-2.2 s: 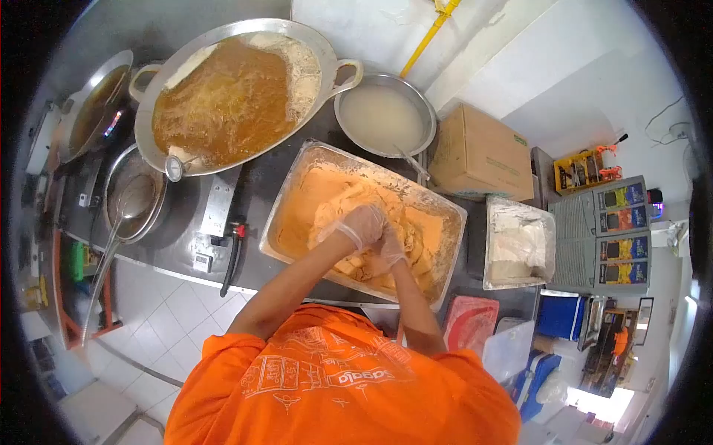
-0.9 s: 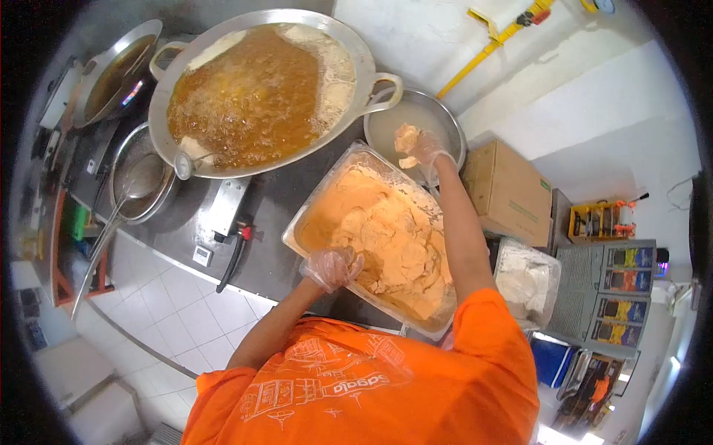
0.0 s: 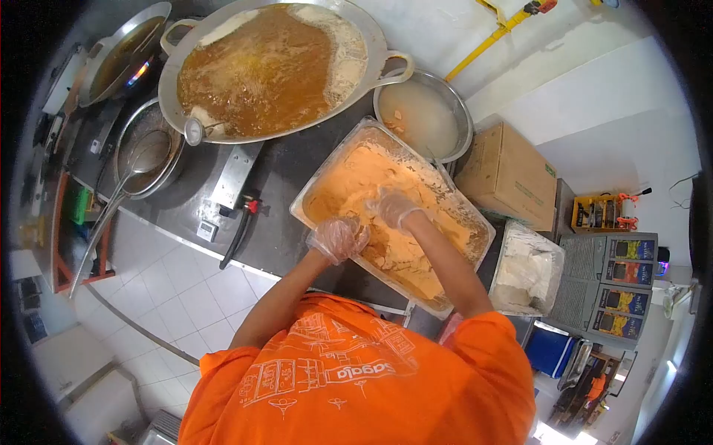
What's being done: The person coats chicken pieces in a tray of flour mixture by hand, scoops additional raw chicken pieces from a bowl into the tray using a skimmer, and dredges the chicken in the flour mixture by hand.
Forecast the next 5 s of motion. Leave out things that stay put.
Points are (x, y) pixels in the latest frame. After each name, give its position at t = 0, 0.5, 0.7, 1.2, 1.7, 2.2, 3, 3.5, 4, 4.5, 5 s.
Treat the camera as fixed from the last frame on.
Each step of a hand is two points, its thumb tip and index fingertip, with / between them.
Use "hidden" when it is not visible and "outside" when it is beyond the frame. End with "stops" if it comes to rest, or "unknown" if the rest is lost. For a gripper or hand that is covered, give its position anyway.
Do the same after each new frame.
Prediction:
handful of floured chicken: hidden (380, 195) (392, 196) (382, 197) (370, 198) (418, 141) (445, 118) stops
right hand: (384, 210)/(372, 204) (383, 199)/(381, 185) (391, 200)/(394, 188) (369, 213)/(353, 186) (379, 203)/(375, 191) (424, 160)/(430, 144) (382, 221)/(377, 212) (350, 234)/(359, 224) (400, 211)/(411, 207) (393, 211)/(397, 202) (391, 200)/(407, 183)

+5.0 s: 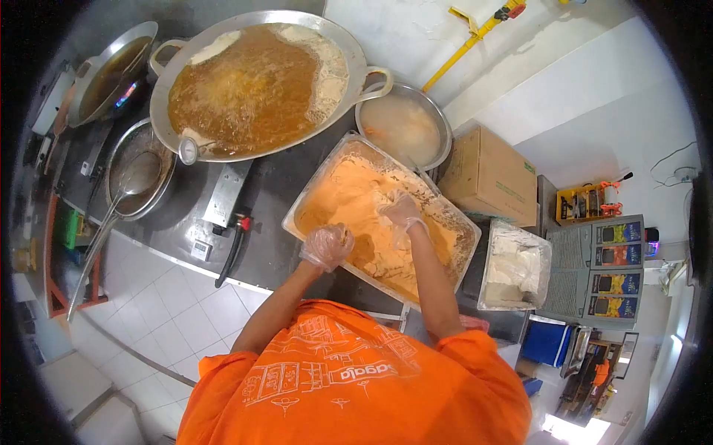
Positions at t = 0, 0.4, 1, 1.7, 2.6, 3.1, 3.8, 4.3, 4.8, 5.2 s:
handful of floured chicken: (389, 204) (407, 119) (404, 113) (404, 113) hidden hidden hidden hidden hidden hidden
handful of floured chicken: hidden hidden hidden (389, 191) (423, 144) hidden hidden hidden hidden hidden
handful of floured chicken: hidden hidden hidden hidden hidden hidden hidden (442, 244) (441, 144) (392, 115)
right hand: (378, 209)/(391, 192) (403, 121)/(411, 118) (382, 165)/(384, 161) (381, 192)/(390, 188) (430, 134)/(438, 137) (402, 234)/(419, 228) (429, 243)/(434, 242) (436, 252)/(443, 244) (450, 147)/(453, 132) (397, 111)/(399, 101)

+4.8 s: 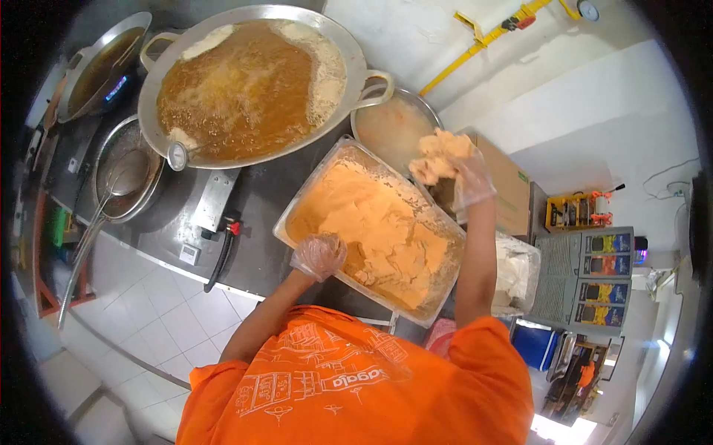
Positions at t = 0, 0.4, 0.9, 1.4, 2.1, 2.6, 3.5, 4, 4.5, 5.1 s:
handful of floured chicken: (439, 155) (389, 120) (409, 136) (409, 136) (409, 136) (409, 136) hidden hidden hidden hidden
handful of floured chicken: hidden hidden hidden hidden hidden (422, 260) (395, 145) (390, 141) stops
right hand: (449, 158)/(452, 142) (394, 116)/(396, 105) (426, 128)/(425, 126) (425, 261)/(432, 246) (419, 282)/(430, 265) (423, 270)/(432, 253) (396, 157)/(397, 136) (401, 147)/(402, 140) (435, 228)/(439, 218) (439, 245)/(449, 235)

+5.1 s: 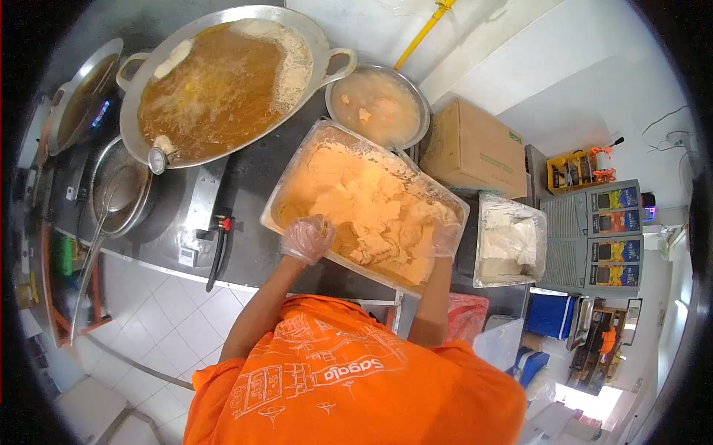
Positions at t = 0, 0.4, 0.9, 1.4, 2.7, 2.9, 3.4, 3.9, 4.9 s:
handful of floured chicken: hidden hidden (428, 224) (449, 192) (373, 102) stops
right hand: (433, 215)/(443, 204) (392, 206)/(406, 204) (416, 218)/(424, 219) (451, 182)/(455, 181) (366, 257)/(366, 250) (396, 257)/(401, 251) (375, 237)/(379, 228) (332, 243)/(327, 236) (374, 204)/(377, 205)

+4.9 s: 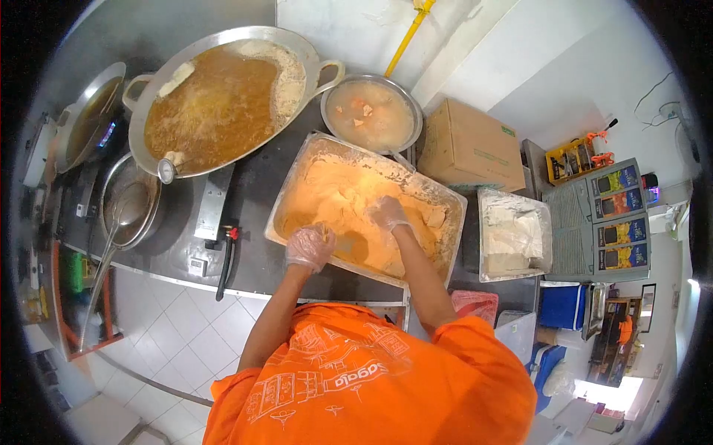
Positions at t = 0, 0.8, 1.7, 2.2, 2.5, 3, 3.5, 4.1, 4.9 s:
metal wire skimmer: (398, 157) (380, 137) (393, 147) (410, 107) (390, 135) (395, 124) (399, 118) (368, 209) (396, 102)
scoop of wet raw chicken pieces: hidden hidden (385, 126) (405, 80) (383, 113) (386, 101) (394, 96) (347, 196) (327, 229)
left hand: (330, 231)/(318, 234) (330, 226)/(320, 230) (330, 233)/(321, 235) (327, 231)/(319, 236) (328, 232)/(318, 237) (327, 231)/(318, 236) (331, 232)/(321, 235) (313, 212)/(312, 223) (325, 220)/(317, 226)
right hand: (373, 206)/(377, 207) (387, 139)/(383, 142) (417, 170)/(411, 175) (428, 145)/(427, 157) (426, 141)/(426, 155) (423, 140)/(423, 154) (416, 153)/(416, 166) (383, 272)/(389, 270) (418, 150)/(420, 156)

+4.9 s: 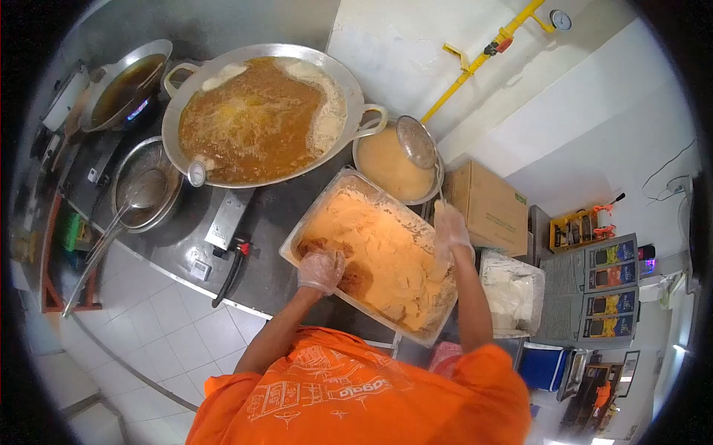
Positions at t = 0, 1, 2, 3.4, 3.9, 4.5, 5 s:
metal wire skimmer: (427, 158) (406, 189) (399, 177) (454, 141) (414, 192) (378, 242) (416, 181)
scoop of wet raw chicken pieces: hidden (386, 176) (392, 152) (452, 110) (408, 165) (324, 237) (324, 237)
right hand: (439, 209)/(438, 214) (418, 194)/(422, 202) (413, 199)/(413, 209) (462, 184)/(457, 197) (425, 223)/(421, 237) (384, 314)/(391, 314) (438, 243)/(437, 241)

